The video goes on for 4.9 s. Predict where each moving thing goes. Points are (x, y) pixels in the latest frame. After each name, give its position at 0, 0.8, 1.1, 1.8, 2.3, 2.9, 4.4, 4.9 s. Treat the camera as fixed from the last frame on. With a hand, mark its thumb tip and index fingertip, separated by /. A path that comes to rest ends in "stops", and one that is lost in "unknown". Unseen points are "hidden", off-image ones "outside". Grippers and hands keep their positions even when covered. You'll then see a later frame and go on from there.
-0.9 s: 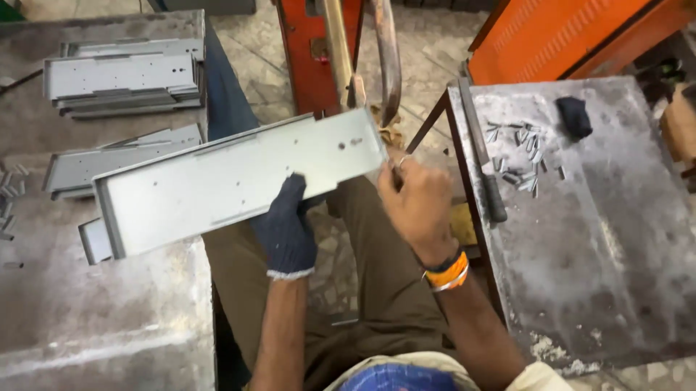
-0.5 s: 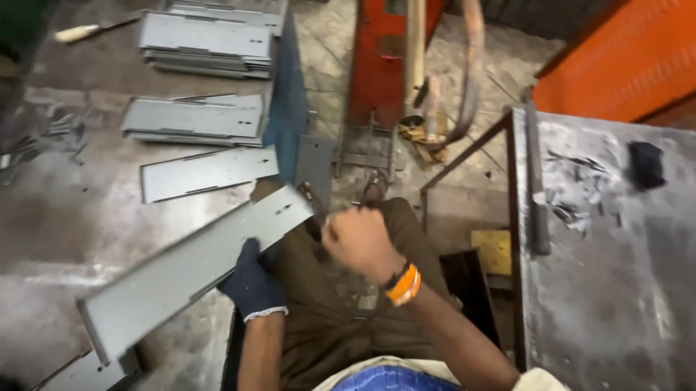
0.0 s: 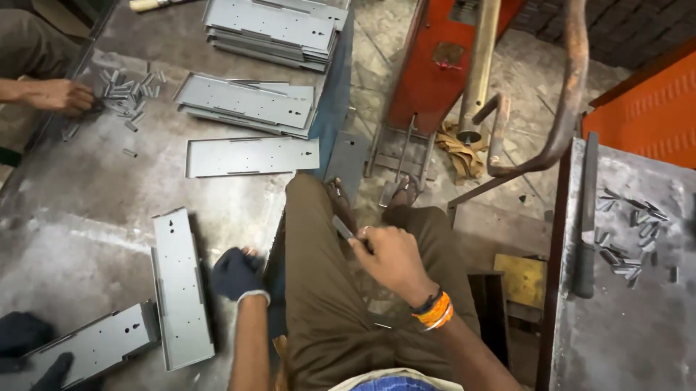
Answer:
grey sheet-metal tray: (252, 156) (255, 149) (339, 169) (631, 302) outside (639, 343) (563, 306) (524, 241)
small flat metal strip: (344, 228) (385, 205) (468, 227) (595, 282) (664, 312) (499, 281) (552, 268) (544, 223)
left hand: (238, 250)/(240, 247) (242, 158)/(240, 161) (251, 189)/(254, 189) (401, 225)/(403, 216) (448, 254)/(444, 237) (455, 271)/(462, 255) (407, 262)/(414, 245) (424, 223)/(438, 207)
right hand: (351, 242)/(361, 244) (394, 218)/(395, 226) (480, 241)/(473, 232) (627, 270)/(640, 272) (635, 301)/(638, 307) (498, 287)/(506, 282) (550, 261)/(555, 255) (539, 215)/(543, 207)

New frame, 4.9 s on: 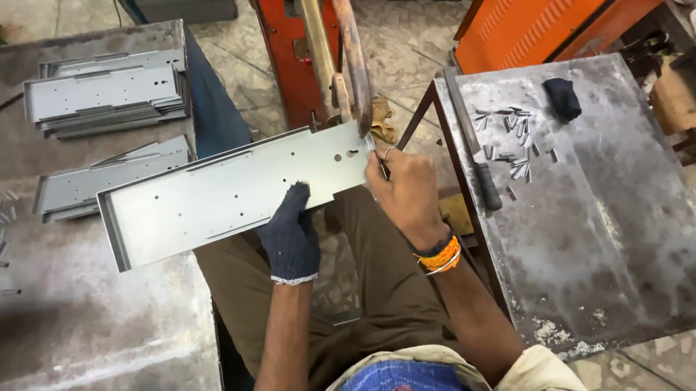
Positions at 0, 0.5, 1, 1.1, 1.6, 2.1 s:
grey sheet-metal tray: (236, 195) (237, 198) (230, 173) (230, 170) (227, 171) (144, 365)
small flat metal strip: (380, 161) (376, 165) (375, 155) (375, 153) (371, 150) (234, 271)
left hand: (304, 208)/(304, 189) (304, 213)/(304, 193) (301, 187)/(296, 166) (299, 185)/(296, 164) (286, 194)/(289, 168) (167, 312)/(166, 306)
right hand: (370, 156)/(374, 148) (366, 162)/(374, 161) (366, 154)/(374, 158) (368, 153)/(376, 165) (363, 151)/(365, 141) (246, 277)/(263, 275)

